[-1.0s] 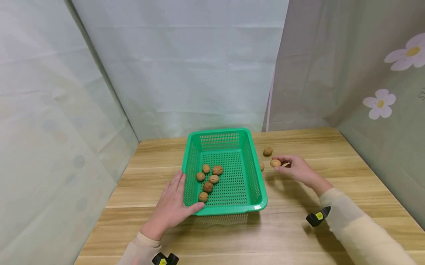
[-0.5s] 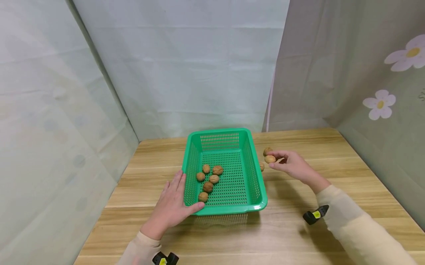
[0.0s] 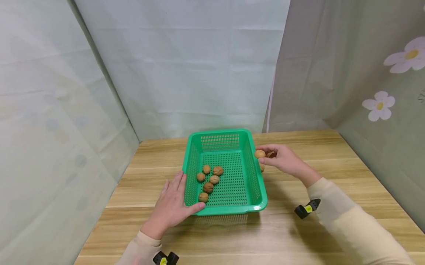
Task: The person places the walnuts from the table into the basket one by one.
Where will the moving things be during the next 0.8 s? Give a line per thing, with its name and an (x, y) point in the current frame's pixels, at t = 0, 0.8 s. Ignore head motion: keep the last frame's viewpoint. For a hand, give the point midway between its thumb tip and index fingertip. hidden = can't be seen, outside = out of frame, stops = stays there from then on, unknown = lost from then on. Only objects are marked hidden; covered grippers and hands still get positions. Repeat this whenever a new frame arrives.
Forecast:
light brown walnut: (260, 154) (228, 144)
right hand: (250, 155) (220, 145)

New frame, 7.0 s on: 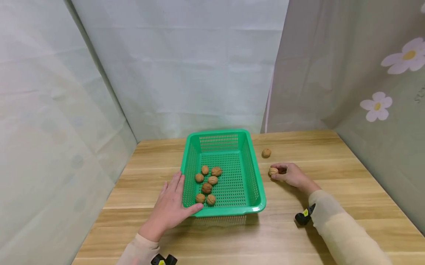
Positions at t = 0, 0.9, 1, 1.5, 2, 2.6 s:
light brown walnut: (273, 172) (275, 169) (276, 170) (275, 165) (262, 145) (226, 137)
right hand: (264, 172) (267, 171) (267, 170) (267, 164) (254, 145) (218, 138)

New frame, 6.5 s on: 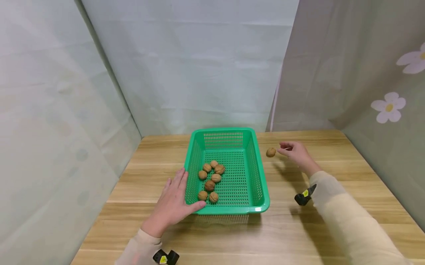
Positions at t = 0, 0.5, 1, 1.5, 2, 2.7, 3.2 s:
brown walnut: (271, 152) (271, 152) (269, 153) (269, 154) (273, 153) (269, 148) (251, 148)

